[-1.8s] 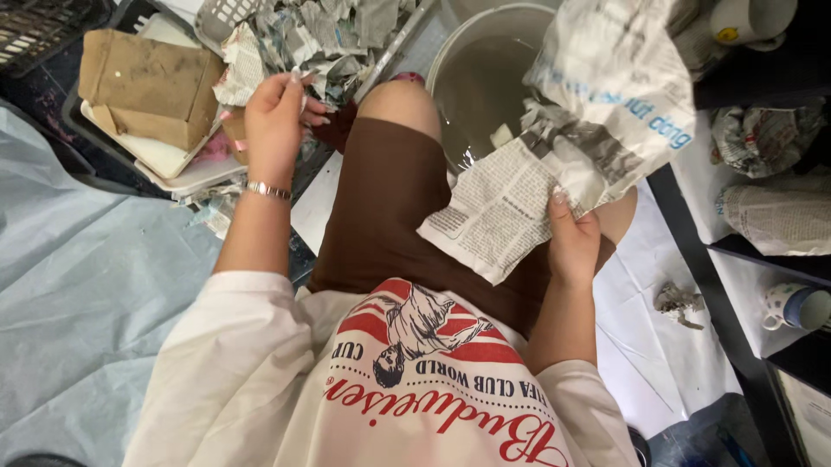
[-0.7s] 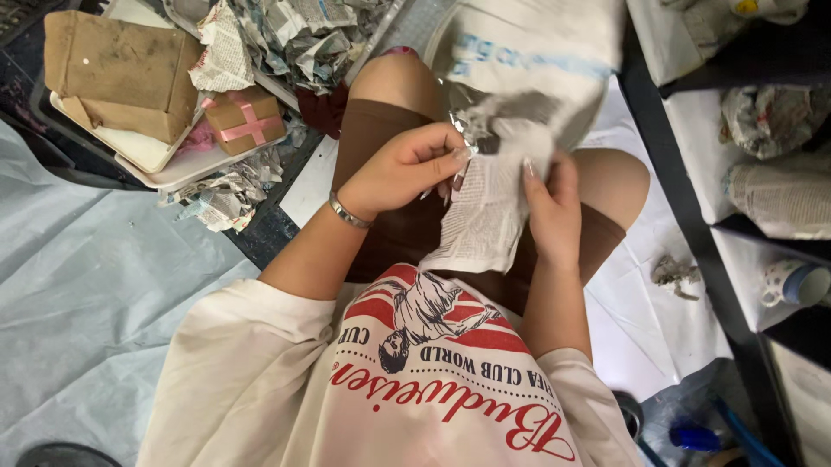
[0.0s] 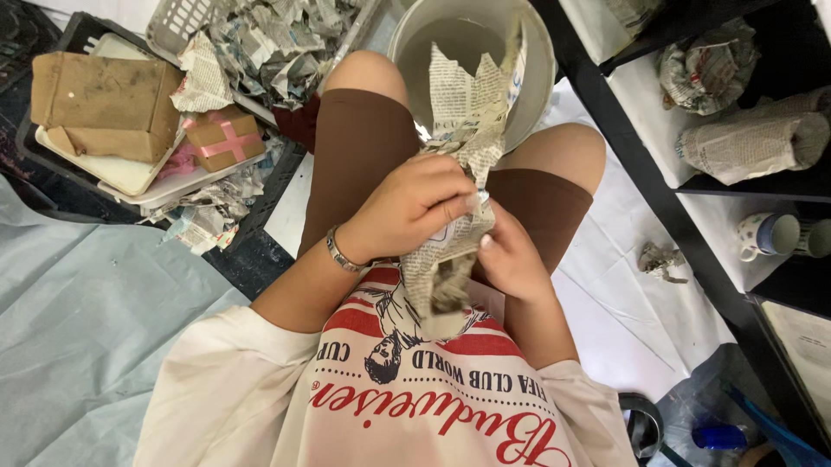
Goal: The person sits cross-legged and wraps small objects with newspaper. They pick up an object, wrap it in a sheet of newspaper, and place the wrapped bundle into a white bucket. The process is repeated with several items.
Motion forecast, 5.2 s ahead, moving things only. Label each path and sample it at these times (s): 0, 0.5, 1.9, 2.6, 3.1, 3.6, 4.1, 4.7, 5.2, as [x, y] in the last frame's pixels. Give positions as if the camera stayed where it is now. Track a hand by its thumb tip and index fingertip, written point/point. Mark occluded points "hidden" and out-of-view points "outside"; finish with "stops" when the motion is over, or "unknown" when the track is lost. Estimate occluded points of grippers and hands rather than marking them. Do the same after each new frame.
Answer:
large newspaper sheet with blue headline: [461, 175] [489, 171] [496, 169] [487, 147] [485, 149] [505, 153] [518, 155] [482, 161] [471, 130]
left hand: [472, 204]/[470, 196] [480, 209]/[476, 200] [478, 197]/[473, 191] [475, 184]/[469, 178] [474, 184]/[473, 176] [484, 198]/[481, 188] [467, 173]/[461, 168] [466, 170]/[465, 164] [477, 189]/[487, 172]
right hand: [478, 231]/[458, 192] [505, 196]/[476, 197] [500, 174]/[505, 205] [507, 188]/[495, 192] [486, 203]/[483, 178] [502, 182]/[486, 188] [549, 164]/[523, 167] [528, 188]/[525, 168] [472, 208]/[511, 143]

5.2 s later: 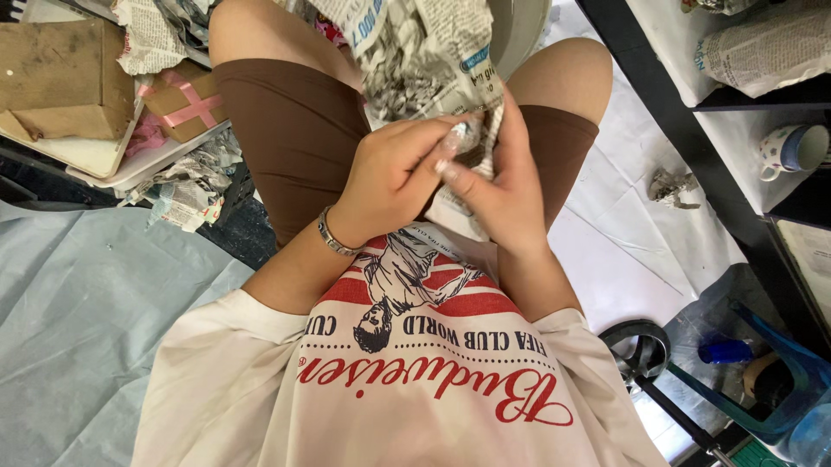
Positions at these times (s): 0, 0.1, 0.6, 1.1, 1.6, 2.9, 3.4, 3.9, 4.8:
large newspaper sheet with blue headline: [435, 78] [437, 84] [419, 75] [458, 106] [471, 86] [374, 0] [326, 86] [384, 90] [373, 133]
left hand: [448, 148]/[459, 127] [441, 140]/[450, 135] [439, 132]/[454, 124] [365, 81]/[363, 37] [238, 56]/[223, 37] [265, 48]/outside [296, 129]/[243, 36] [353, 122]/[345, 91] [366, 125]/[352, 117]
right hand: [445, 170]/[486, 89] [460, 156]/[484, 95] [494, 130]/[497, 113] [528, 118]/[515, 100] [549, 103]/[531, 82] [407, 138]/[374, 115] [355, 212]/[334, 159] [367, 189]/[354, 154] [380, 94]/[372, 69]

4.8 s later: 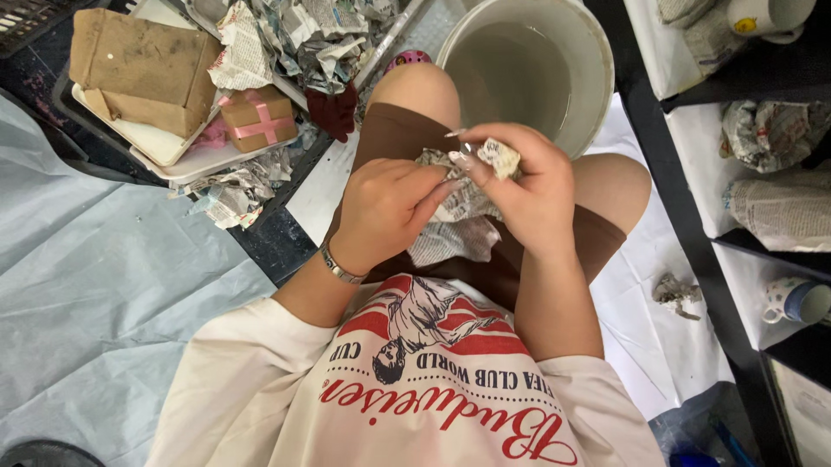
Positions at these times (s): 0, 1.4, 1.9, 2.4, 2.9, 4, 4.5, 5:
large newspaper sheet with blue headline: [457, 195] [434, 187] [439, 196] [442, 169] [427, 148] [254, 48] hidden hidden
left hand: [453, 187]/[443, 178] [411, 168]/[420, 164] [428, 185]/[437, 169] [415, 172]/[430, 139] [398, 146]/[413, 141] [254, 81]/[256, 80] [336, 101]/[336, 93] unknown
right hand: [471, 165]/[471, 145] [662, 117]/[663, 100] [471, 138]/[483, 135] [531, 127]/[527, 133] [549, 127]/[543, 116] [314, 120]/[290, 73] [301, 80]/[288, 63] [312, 31]/[304, 9]

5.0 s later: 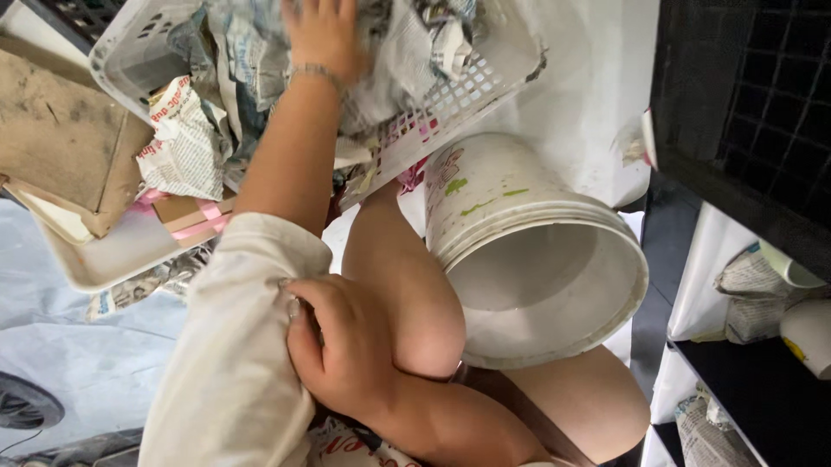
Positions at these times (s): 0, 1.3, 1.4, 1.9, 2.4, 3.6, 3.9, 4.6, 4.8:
crumpled newspaper piece with blue print: hidden hidden hidden hidden hidden hidden hidden [320, 283] [292, 320]
right hand: [291, 315]/[286, 289] [300, 324]/[292, 295] [305, 325]/[295, 302] [339, 343]/[329, 334] [334, 372]/[319, 366] [368, 314]/[358, 307] [385, 342]/[370, 345] [356, 318]/[422, 278] [342, 316]/[354, 286]

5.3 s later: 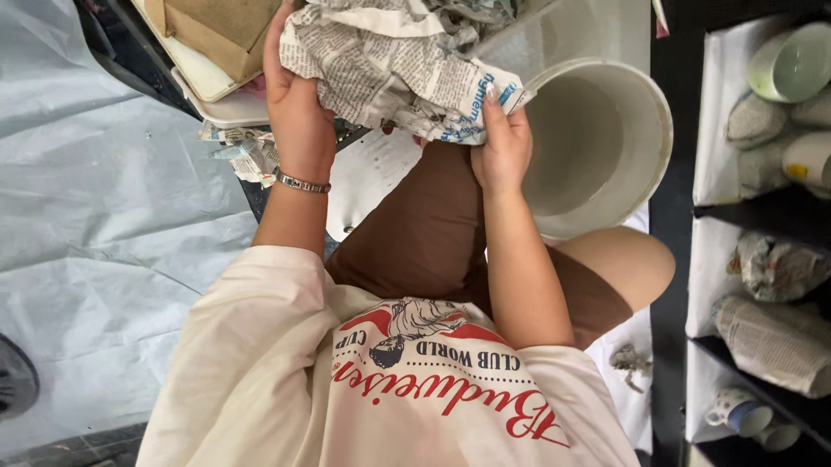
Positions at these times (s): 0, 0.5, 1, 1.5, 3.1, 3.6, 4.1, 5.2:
crumpled newspaper piece with blue print: [396, 71] [464, 130] outside hidden hidden hidden hidden hidden
small brown gift box with pink ribbon: [313, 83] [313, 83] [313, 83] [313, 83] [319, 102] hidden hidden hidden
left hand: [318, 59]/[290, 9] [457, 172]/[449, 93] [440, 9]/outside [342, 121]/[334, 124] [320, 100]/[292, 95] unknown
right hand: [494, 100]/[491, 82] [469, 145]/[489, 122] [475, 182]/[476, 170] [483, 170]/[480, 160] [477, 161]/[475, 149] [477, 159]/[474, 145] [475, 152]/[472, 140] [475, 151]/[471, 138]

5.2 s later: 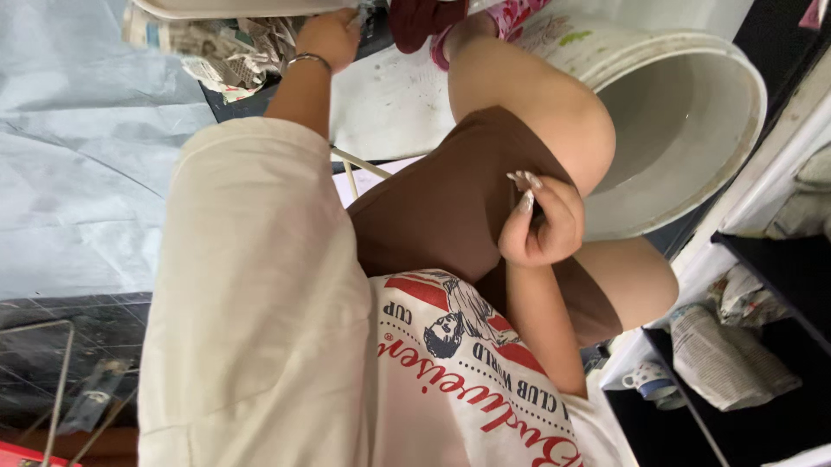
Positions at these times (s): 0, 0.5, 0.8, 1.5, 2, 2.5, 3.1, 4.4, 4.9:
white plastic tray: [240, 5] [240, 5] [240, 5] [240, 5] [240, 5] outside outside outside outside
crumpled newspaper with red and blue lettering: [221, 52] [221, 52] [195, 40] [243, 45] [248, 54] [238, 70] [270, 58] [282, 37] [282, 37]
left hand: [360, 21]/[354, 9] [383, 15]/[373, 17] [295, 46]/[255, 21] [348, 15]/outside [288, 42]/[261, 37] outside outside [435, 69]/[392, 30] [331, 82]/[326, 88]
right hand: [533, 191]/[538, 181] [537, 198]/[542, 187] [555, 188]/[562, 177] [542, 182]/[546, 171] [461, 105]/[462, 90] [442, 105]/[443, 87] [315, 43]/outside [317, 83]/[282, 67] [433, 58]/[406, 36]

